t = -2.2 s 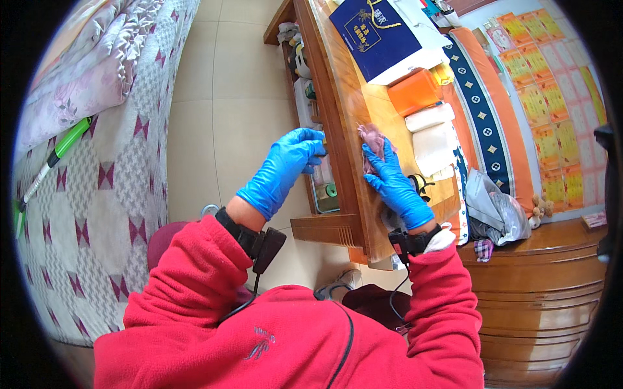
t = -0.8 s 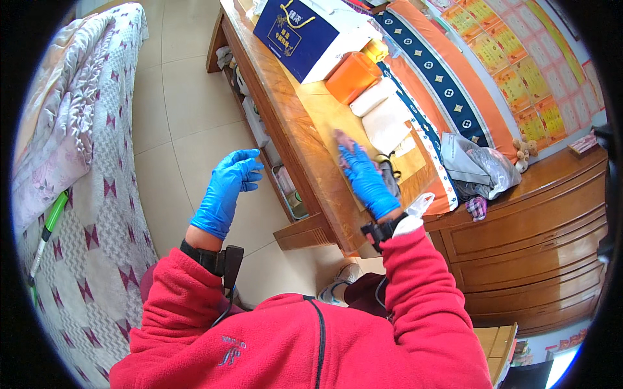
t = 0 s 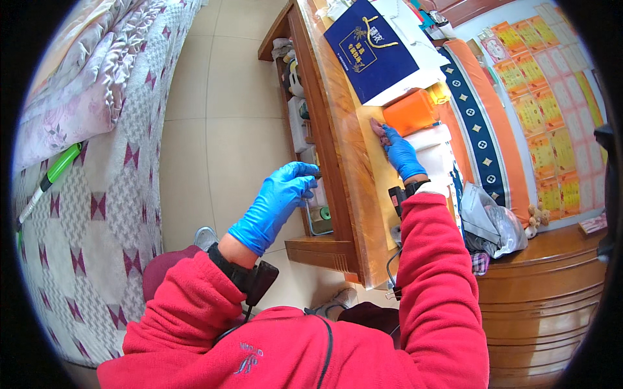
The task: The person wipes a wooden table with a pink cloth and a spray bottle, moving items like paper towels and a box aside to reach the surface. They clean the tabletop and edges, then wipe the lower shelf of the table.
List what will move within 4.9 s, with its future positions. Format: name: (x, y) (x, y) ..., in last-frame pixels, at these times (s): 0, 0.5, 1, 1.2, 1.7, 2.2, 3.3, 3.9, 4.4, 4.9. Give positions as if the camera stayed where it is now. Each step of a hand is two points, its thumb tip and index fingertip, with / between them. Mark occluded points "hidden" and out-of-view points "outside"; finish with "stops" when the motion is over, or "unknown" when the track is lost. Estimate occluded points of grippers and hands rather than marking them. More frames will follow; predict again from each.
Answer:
pink cloth: (379, 130) (372, 223) (363, 203) (372, 182) (385, 172) (379, 185) (362, 222) (368, 212) (328, 169) (327, 177)
grey and yellow cloth: (428, 227) (428, 227) (428, 227) (428, 227) (428, 227) (428, 227) (428, 227) (428, 227) (425, 188) (402, 198)
left hand: (313, 177)/(319, 170) (315, 180)/(320, 174) (312, 179)/(316, 173) (312, 181)/(316, 175) (315, 185)/(320, 180) (314, 186)/(319, 179) (308, 185)/(312, 180) (364, 190)/(365, 175) (313, 155)/(317, 143) (315, 155)/(321, 143)
right hand: (388, 127)/(379, 130) (374, 237)/(369, 213) (372, 203)/(366, 184) (384, 188)/(376, 177) (393, 181)/(389, 172) (389, 190)/(384, 175) (364, 239)/(355, 217) (381, 239)/(401, 205) (376, 197)/(382, 167) (395, 217)/(397, 187)

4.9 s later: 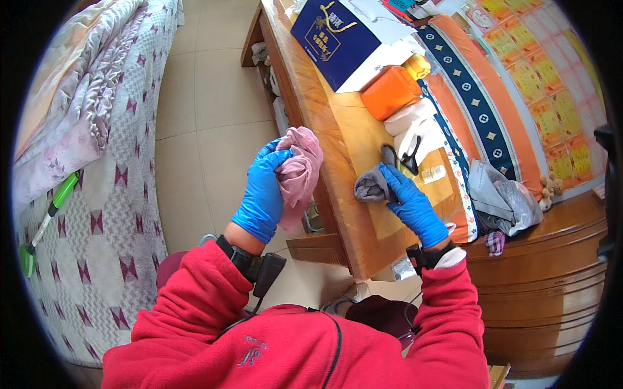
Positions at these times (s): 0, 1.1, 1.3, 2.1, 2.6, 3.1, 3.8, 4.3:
pink cloth: (300, 170) (312, 164) (310, 170) (292, 157) (290, 165) (290, 164) (328, 155) (449, 248)
grey and yellow cloth: (378, 181) (466, 224) (379, 220) (353, 136) (347, 177) (423, 230) (406, 184) (406, 184)
left hand: (283, 150)/(290, 138) (296, 148)/(304, 138) (296, 151)/(302, 139) (276, 144)/(279, 130) (272, 144)/(281, 134) (272, 139)/(283, 131) (324, 164)/(321, 128) (382, 243)/(410, 220)
right hand: (385, 203)/(382, 172) (531, 174)/(508, 164) (462, 192)/(450, 174) (357, 122)/(355, 109) (334, 195)/(329, 169) (417, 225)/(424, 216) (382, 222)/(418, 187) (454, 249)/(463, 239)

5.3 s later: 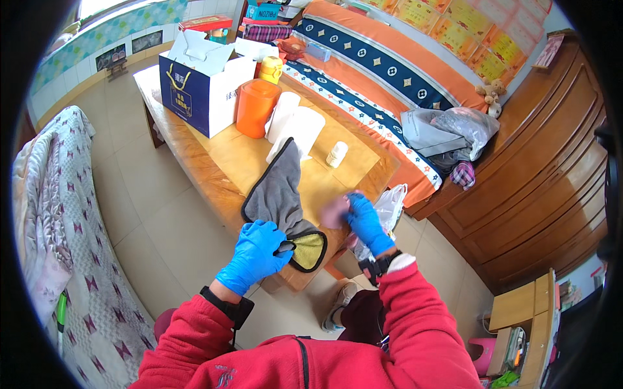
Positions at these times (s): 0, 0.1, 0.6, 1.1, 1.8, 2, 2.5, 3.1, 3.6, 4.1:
pink cloth: (336, 211) (346, 192) (363, 193) (334, 215) (337, 195) (324, 224) (319, 232) (315, 220) (317, 204) (323, 194)
small dark scraper: (286, 247) (286, 247) (287, 247) (286, 250) (269, 239) stops
left hand: (288, 250)/(279, 245) (288, 251)/(280, 246) (290, 252)/(281, 246) (288, 255)/(279, 249) (268, 242)/(271, 221) (269, 244)/(273, 224) stops
right hand: (341, 213)/(346, 200) (347, 198)/(354, 186) (377, 184)/(383, 170) (341, 205)/(343, 187) (346, 188)/(345, 174) (334, 218)/(331, 199) (327, 230)/(323, 209) (324, 210)/(320, 192) (326, 187)/(322, 177) (328, 186)/(327, 173)

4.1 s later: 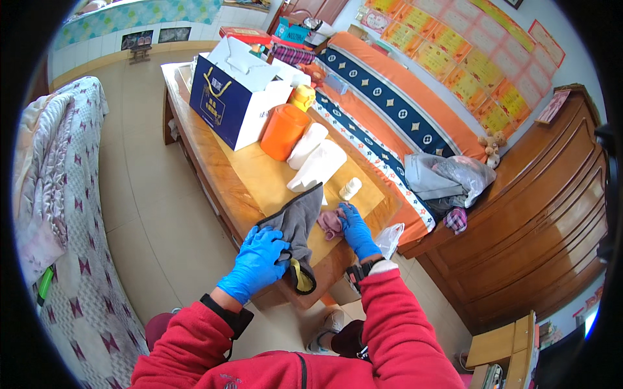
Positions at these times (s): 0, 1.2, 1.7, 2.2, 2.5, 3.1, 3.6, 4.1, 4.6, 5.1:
pink cloth: (330, 223) (232, 227) (226, 228) (232, 230) (233, 229) (233, 233) (232, 231) (226, 227) (272, 233) (282, 225)
grey and yellow cloth: (296, 231) (293, 255) (338, 237) (341, 228) (331, 243) (353, 219) (346, 226) (345, 237) (305, 225) (305, 225)
left hand: (283, 260)/(285, 247) (220, 210)/(226, 200) (215, 212)/(222, 203) (223, 213)/(230, 202) (223, 213)/(228, 204) (223, 217)/(230, 207) (222, 214)/(227, 204) (215, 211)/(221, 197) (254, 230)/(253, 204) (223, 226)/(227, 219)
right hand: (337, 216)/(337, 204) (284, 250)/(285, 229) (344, 217)/(346, 207) (343, 219)/(353, 213) (330, 247)/(343, 240) (356, 217)/(363, 207) (349, 233)/(354, 223) (361, 234)/(367, 216) (274, 245)/(279, 208) (283, 235)/(281, 207)

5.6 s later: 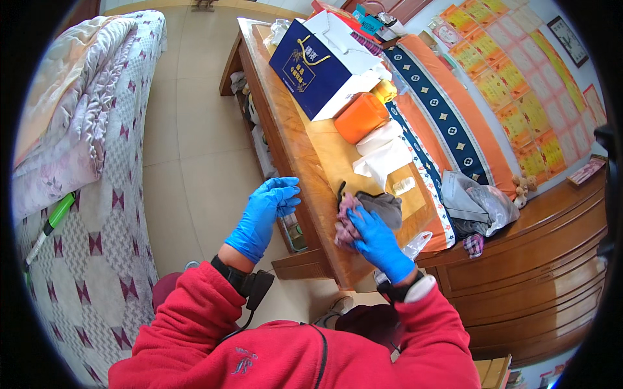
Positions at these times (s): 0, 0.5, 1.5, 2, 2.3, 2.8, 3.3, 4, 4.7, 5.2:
pink cloth: (347, 222) (331, 184) (342, 200) (326, 161) (327, 152) (329, 149) (327, 153) (323, 126) (348, 257) (308, 206)
left hand: (290, 187)/(295, 181) (294, 190)/(299, 185) (295, 193)/(301, 188) (294, 196)/(299, 189) (291, 198)/(297, 191) (290, 196)/(296, 189) (291, 198)/(297, 191) (295, 200)/(301, 193) (296, 199)/(301, 192) (319, 201)/(300, 176)
right hand: (353, 240)/(350, 211) (329, 201)/(336, 170) (357, 214)/(356, 192) (332, 176)/(338, 146) (331, 157)/(334, 139) (328, 167)/(332, 146) (325, 170)/(330, 147) (323, 137)/(325, 121) (355, 276)/(349, 252) (309, 229)/(316, 199)

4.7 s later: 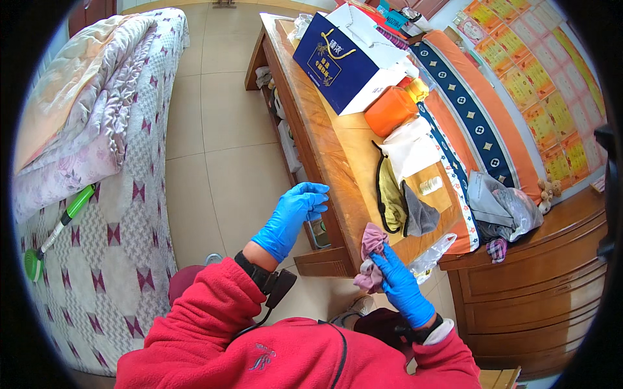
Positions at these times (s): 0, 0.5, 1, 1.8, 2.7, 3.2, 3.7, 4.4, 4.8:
pink cloth: (371, 257) (332, 203) (307, 199) (303, 200) stops
grey and yellow cloth: (401, 199) (401, 199) (394, 199) (354, 168) (367, 233) (391, 259) (363, 189) (363, 142) (370, 156)
left hand: (320, 196)/(326, 189) (344, 198)/(325, 172) (312, 180)/(311, 163) (308, 184)/(305, 168) (305, 182)/(304, 164) (300, 175)/(300, 161) (302, 176)/(302, 163) stops
right hand: (377, 277)/(372, 252) (333, 227)/(341, 196) (383, 230)/(395, 208) (343, 182)/(348, 158) (356, 258)/(355, 232) (401, 273)/(403, 257) (371, 207)/(388, 169) (358, 143)/(365, 127) (366, 164)/(371, 148)

